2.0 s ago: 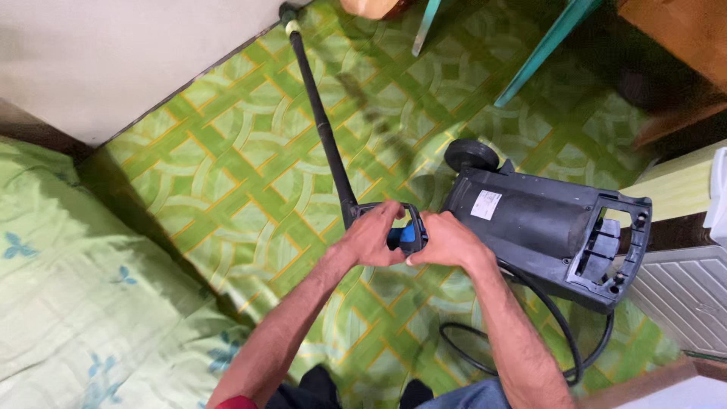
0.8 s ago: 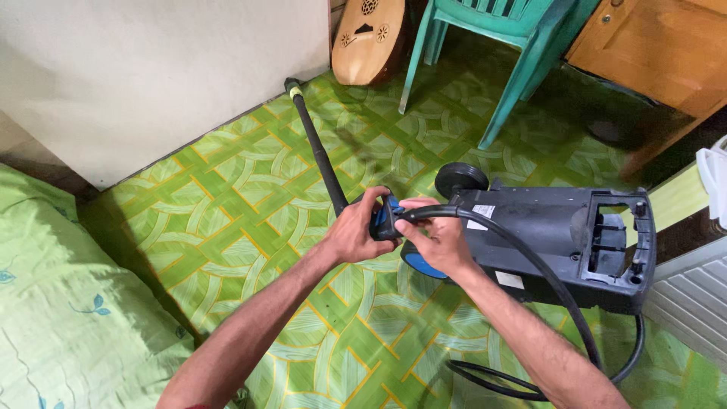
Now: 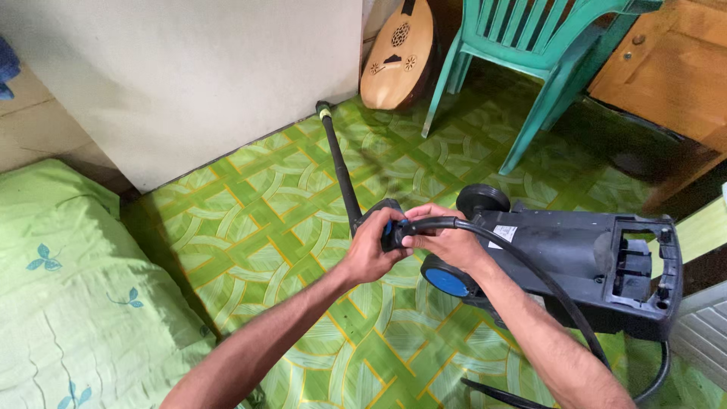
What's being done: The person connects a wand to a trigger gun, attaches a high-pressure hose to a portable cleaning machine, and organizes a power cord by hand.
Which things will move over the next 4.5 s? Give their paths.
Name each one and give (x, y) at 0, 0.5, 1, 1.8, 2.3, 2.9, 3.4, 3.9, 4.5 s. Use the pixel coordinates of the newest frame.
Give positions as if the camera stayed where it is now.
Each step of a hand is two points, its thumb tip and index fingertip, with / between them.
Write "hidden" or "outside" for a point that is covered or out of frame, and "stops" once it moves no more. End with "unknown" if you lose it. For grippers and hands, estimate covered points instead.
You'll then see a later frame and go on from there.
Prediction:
black pressure washer trigger gun with wand: (351, 204) (355, 204) (351, 184) (366, 195) (369, 198) (372, 191) (367, 180) (369, 200) (365, 169)
black high-pressure hose: (568, 304) (570, 307) (578, 308) (596, 306) (590, 302) (621, 291) (632, 301) (613, 321) (602, 280)
left hand: (410, 251)/(401, 220) (413, 252)/(403, 219) (404, 236)/(411, 222) (433, 224)/(422, 204) (435, 221)/(426, 204) (419, 229)/(417, 203) (410, 225)/(426, 202) (410, 258)/(412, 232) (421, 241)/(404, 215)
right hand: (407, 241)/(409, 218) (409, 238)/(412, 219) (412, 231)/(415, 222) (433, 217)/(438, 202) (436, 214)/(435, 208) (461, 195)/(461, 195) (436, 232)/(445, 198) (440, 262)/(428, 214) (442, 246)/(427, 208)

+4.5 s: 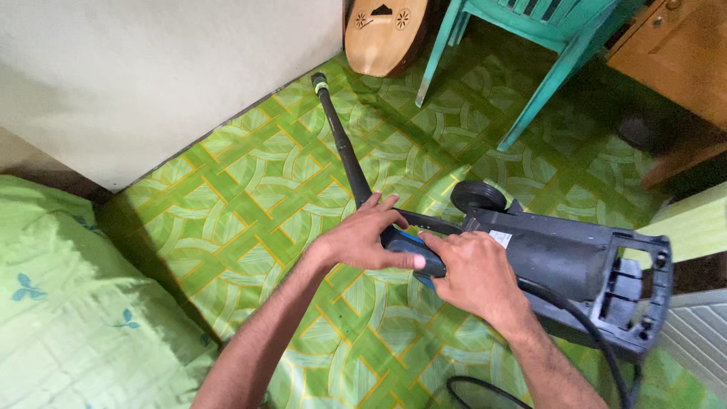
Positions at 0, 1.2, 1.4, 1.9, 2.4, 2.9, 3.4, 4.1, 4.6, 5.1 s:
black pressure washer trigger gun with wand: (359, 187) (358, 292) (370, 352) outside outside outside outside (201, 368) outside outside
black high-pressure hose: (596, 335) outside outside outside outside outside outside outside outside outside
left hand: (417, 272)/(402, 230) (396, 365)/(348, 318) outside/(366, 370) outside outside outside outside (273, 406)/outside outside outside
right hand: (437, 275)/(424, 234) outside outside outside unknown

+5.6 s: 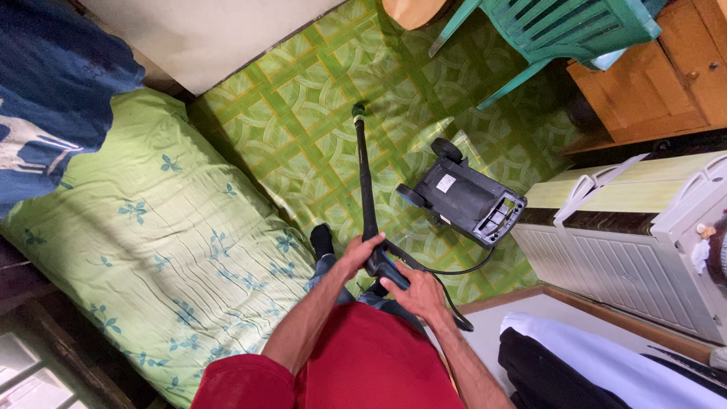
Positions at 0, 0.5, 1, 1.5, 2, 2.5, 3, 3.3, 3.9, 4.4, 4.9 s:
black pressure washer trigger gun with wand: (369, 218) (365, 184) (363, 190) (363, 220) (357, 249) (358, 257) (403, 208) (420, 187) (416, 188) (403, 227) (399, 253)
black high-pressure hose: (443, 274) (459, 262) (469, 258) (480, 272) (478, 284) (476, 287) (441, 280) (461, 283) (461, 272) (509, 280) (491, 292)
left hand: (383, 234)/(383, 246) (352, 217)/(354, 227) (348, 222)/(354, 230) (354, 237)/(368, 244) (349, 256)/(363, 261) (366, 262)/(375, 266) (409, 217)/(415, 225) (424, 193)/(428, 202) (418, 199)/(422, 207) (408, 245)/(412, 249) (418, 270)/(415, 275)
right hand: (384, 282)/(397, 262) (377, 235)/(389, 218) (378, 232)/(389, 216) (386, 268)/(394, 251) (389, 307)/(395, 288) (397, 316)/(398, 291) (433, 269)/(436, 248) (446, 240)/(451, 224) (441, 244)/(444, 226) (435, 294)/(435, 268) (437, 329)/(439, 299)

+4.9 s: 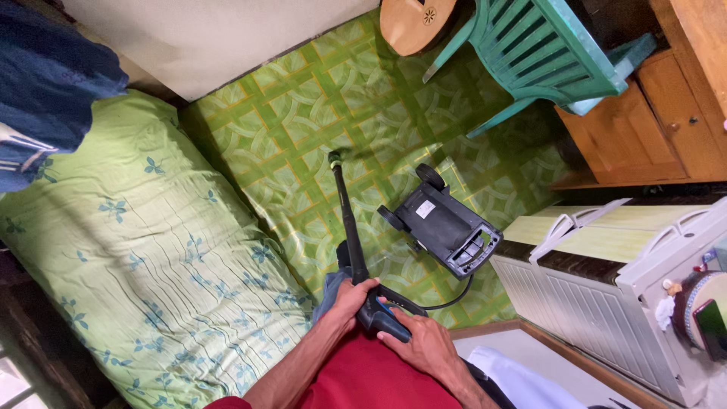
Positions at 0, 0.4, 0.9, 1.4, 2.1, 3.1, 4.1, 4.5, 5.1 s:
black pressure washer trigger gun with wand: (357, 259) (376, 211) (391, 189) (403, 223) (426, 281) (426, 320) (400, 230) (404, 232) (429, 259)
black high-pressure hose: (443, 306) (465, 275) (423, 291) (448, 317) (490, 370) (513, 349) (457, 329) (454, 328) (474, 362)
left hand: (376, 279)/(373, 283) (391, 229)/(388, 234) (404, 205)/(402, 212) (417, 237)/(417, 244) (437, 288)/(437, 293) (442, 331)/(436, 330) (411, 241)/(410, 246) (415, 244)/(416, 251) (441, 273)/(441, 279)
right hand: (382, 338)/(390, 308) (392, 272)/(403, 250) (406, 243)/(415, 226) (443, 289)/(440, 259) (482, 355)/(468, 324) (484, 398)/(473, 362) (440, 295)/(438, 265) (444, 298)/(442, 268) (466, 333)/(464, 304)

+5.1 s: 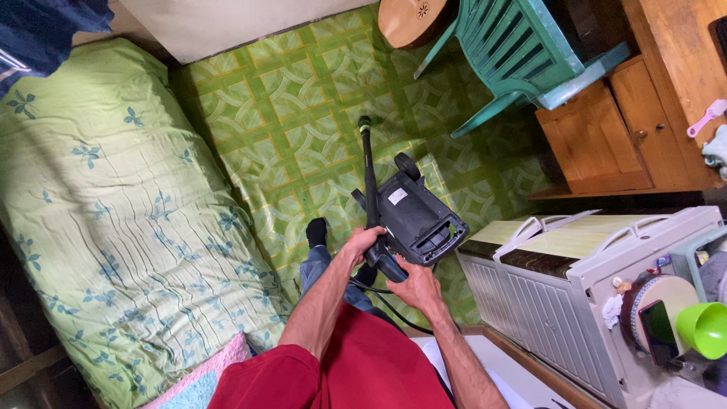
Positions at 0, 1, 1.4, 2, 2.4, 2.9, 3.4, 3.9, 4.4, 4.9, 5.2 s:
black pressure washer trigger gun with wand: (371, 210) (327, 227) (313, 242) (326, 237) (348, 219) (361, 242) (360, 221) (352, 185) (352, 174) (353, 218) (357, 236)
black high-pressure hose: (398, 315) (376, 316) (417, 293) (421, 284) (395, 321) (429, 283) (431, 273) (397, 282) (388, 279) (394, 315) (401, 328)
left hand: (384, 230)/(384, 237) (342, 241)/(343, 245) (330, 253)/(331, 257) (346, 247)/(346, 254) (366, 230)/(365, 239) (376, 256)/(368, 258) (373, 237)/(370, 244) (364, 200)/(360, 207) (366, 192)/(366, 202) (364, 229)/(366, 241) (369, 245)/(372, 255)
right hand: (390, 280)/(395, 255) (355, 295)/(355, 265) (348, 310)/(345, 280) (367, 306)/(361, 273) (379, 288)/(379, 258) (390, 316)/(390, 282) (386, 293)/(388, 261) (374, 249)/(378, 220) (375, 237)/(379, 211) (381, 286)/(379, 256) (387, 310)/(386, 276)

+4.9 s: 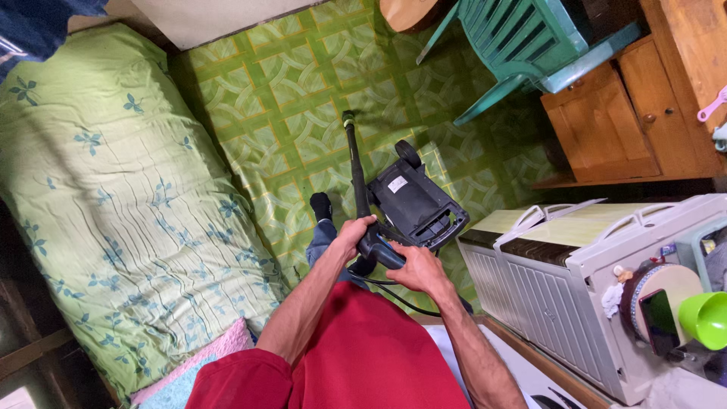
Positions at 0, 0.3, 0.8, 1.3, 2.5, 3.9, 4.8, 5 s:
black pressure washer trigger gun with wand: (362, 204) (366, 223) (366, 240) (364, 220) (352, 186) (353, 263) (354, 282) (347, 265)
black high-pressure hose: (403, 302) (411, 315) (439, 345) (441, 270) (393, 289) (426, 362) (442, 308) (438, 302)
left hand: (373, 215)/(375, 227) (378, 232)/(381, 242) (381, 245)/(383, 258) (381, 236)/(379, 238) (361, 202)/(364, 207) (364, 275)/(365, 279) (371, 292)/(370, 295) (363, 281)/(362, 283)
right hand: (391, 274)/(390, 243) (398, 298)/(396, 263) (401, 322)/(399, 282) (393, 298)/(396, 259) (378, 255)/(377, 223) (388, 344)/(383, 311) (390, 373)/(388, 324) (373, 358)/(384, 308)

